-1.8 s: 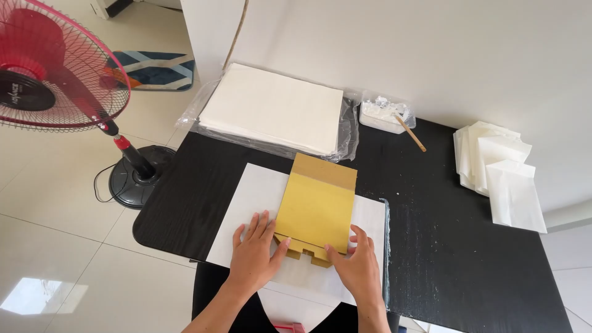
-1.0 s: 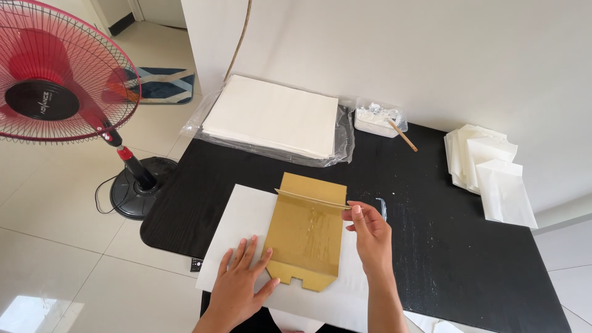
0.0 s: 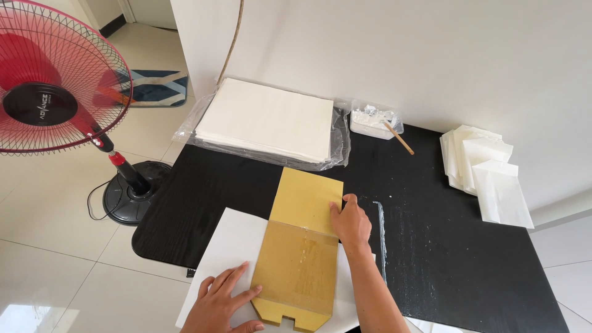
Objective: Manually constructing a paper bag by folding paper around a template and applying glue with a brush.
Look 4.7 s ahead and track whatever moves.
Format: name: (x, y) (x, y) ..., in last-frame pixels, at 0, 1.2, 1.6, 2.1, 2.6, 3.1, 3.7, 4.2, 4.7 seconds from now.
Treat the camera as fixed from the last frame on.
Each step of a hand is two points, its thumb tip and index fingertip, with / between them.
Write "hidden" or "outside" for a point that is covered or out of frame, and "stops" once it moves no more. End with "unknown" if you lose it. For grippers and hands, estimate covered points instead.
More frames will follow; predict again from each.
yellow cardboard template: (302, 244) (322, 202) (324, 194) (324, 197) (323, 198) (322, 195) (322, 193) (332, 190) (337, 196)
white paper sheet: (239, 253) (292, 304) (295, 302) (295, 303) (296, 299) (299, 290) (298, 285) stops
left hand: (263, 326)/(261, 291) (273, 254)/(269, 225) (278, 256)/(268, 221) (278, 256)/(275, 223) (280, 250)/(268, 216) (284, 243)/(271, 211) (283, 238)/(272, 207) (280, 237)/(272, 208) (279, 235)/(272, 208)
right hand: (335, 204)/(346, 200) (338, 247)/(340, 224) (339, 251)/(351, 227) (333, 244)/(349, 220) (332, 237)/(354, 219) (336, 228)/(355, 210) stops

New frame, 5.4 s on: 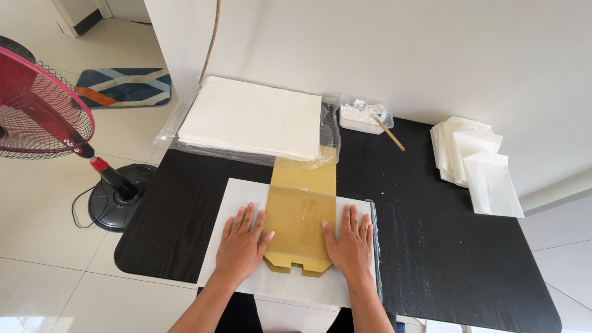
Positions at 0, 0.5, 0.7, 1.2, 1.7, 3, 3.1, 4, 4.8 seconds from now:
yellow cardboard template: (302, 209) (319, 196) stops
white paper sheet: (290, 285) (289, 283) (289, 283) (289, 283) (283, 280) (294, 251) (294, 250) (295, 253) (300, 244)
left hand: (272, 235)/(262, 211) (273, 234)/(262, 211) (273, 233)/(261, 211) (254, 229)/(230, 203) (250, 248)/(221, 219) (293, 227)/(275, 199) (296, 227)/(277, 197) (298, 234)/(284, 200) (269, 245)/(265, 216)
right hand: (325, 223)/(349, 206) (326, 222)/(349, 205) (327, 222)/(349, 206) (317, 239)/(347, 212) (302, 263)/(330, 227) (304, 272)/(331, 228) (305, 271)/(330, 229) (301, 213)/(319, 221) (303, 212)/(323, 218)

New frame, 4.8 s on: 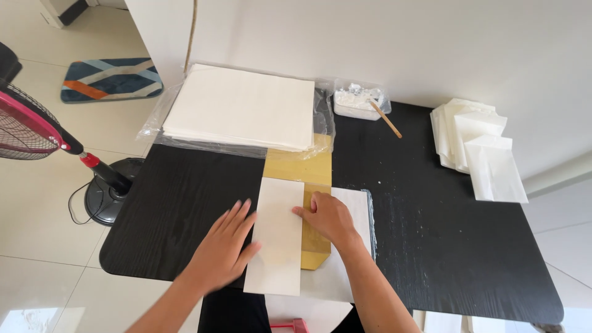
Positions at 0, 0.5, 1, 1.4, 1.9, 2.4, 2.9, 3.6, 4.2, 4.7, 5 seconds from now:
left hand: (259, 243)/(256, 213) (304, 230)/(297, 193) (302, 231)/(297, 194) (302, 232)/(295, 194) (305, 231)/(296, 191) (295, 219)/(293, 196) (279, 249)/(283, 210) (299, 246)/(301, 208) (297, 248)/(300, 208) (297, 249)/(300, 208) (298, 262)/(301, 207)
right hand: (296, 208)/(317, 213) (313, 214)/(332, 191) (329, 204)/(349, 202) (356, 218)/(366, 220) (307, 215)/(312, 225) (308, 214)/(305, 224) (312, 244)/(311, 227) (309, 239)/(311, 226) (325, 233)/(324, 209) (326, 300)/(326, 251) (325, 280)/(327, 245)

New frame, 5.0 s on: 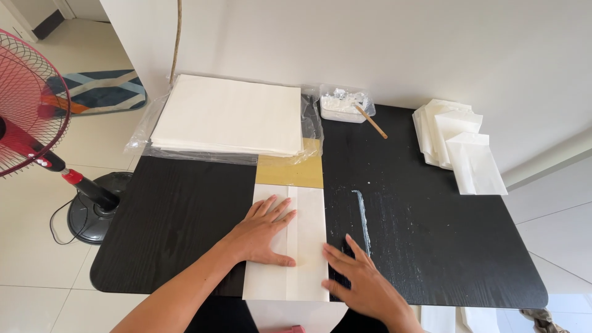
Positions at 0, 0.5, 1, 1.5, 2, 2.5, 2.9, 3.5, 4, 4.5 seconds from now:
left hand: (296, 266)/(295, 211) (298, 268)/(294, 214) (294, 266)/(295, 212) (290, 225)/(296, 215) (279, 219)/(295, 215) (279, 221)/(294, 215) (280, 219)/(295, 214) (270, 226)/(282, 187) (280, 226)/(288, 194) (288, 232)/(292, 199)
right hand: (323, 282)/(324, 247) (321, 210)/(321, 193) (321, 264)/(327, 226) (310, 304)/(309, 253) (263, 284)/(254, 245) (251, 291)/(242, 250) outside/(233, 299) (284, 304)/(292, 260) (353, 287)/(371, 271) (357, 290)/(360, 282)

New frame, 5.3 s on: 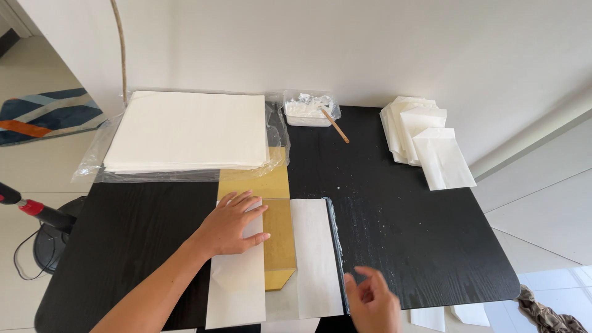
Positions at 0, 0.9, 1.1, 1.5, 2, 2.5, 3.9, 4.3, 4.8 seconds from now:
wooden glue brush: (334, 124) (345, 107) (354, 99) (360, 102) (419, 154) (411, 222) (376, 220) (383, 221) (386, 224)
left hand: (267, 236)/(266, 207) (299, 221)/(307, 199) (299, 223)/(306, 201) (298, 223)/(306, 204) (297, 231)/(305, 204) (295, 232)/(306, 210) (295, 231)/(306, 208) (295, 231)/(309, 213) (295, 231)/(309, 215)
right hand: (346, 278)/(353, 273) (341, 105)/(342, 104) (354, 92)/(353, 100) (361, 95)/(359, 102) (446, 149)/(429, 151) (402, 213)/(397, 210) (364, 212)/(356, 214) (372, 213)/(363, 216) (372, 216)/(364, 219)

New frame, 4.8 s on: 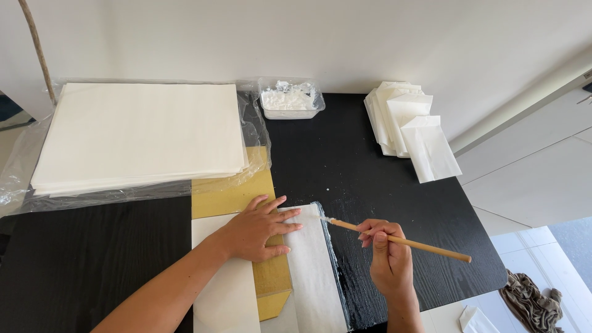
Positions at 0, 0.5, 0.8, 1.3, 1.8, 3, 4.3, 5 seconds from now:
wooden glue brush: (393, 239) (395, 242) (386, 239) (391, 239) (397, 251) (407, 260) (377, 235) (407, 266)
right hand: (379, 232)/(369, 235) (382, 236)/(372, 241) (373, 233)/(363, 238) (377, 232)/(368, 233) (383, 244)/(372, 249) (381, 252)/(377, 250) (356, 229)/(354, 227) (380, 264)/(378, 265)

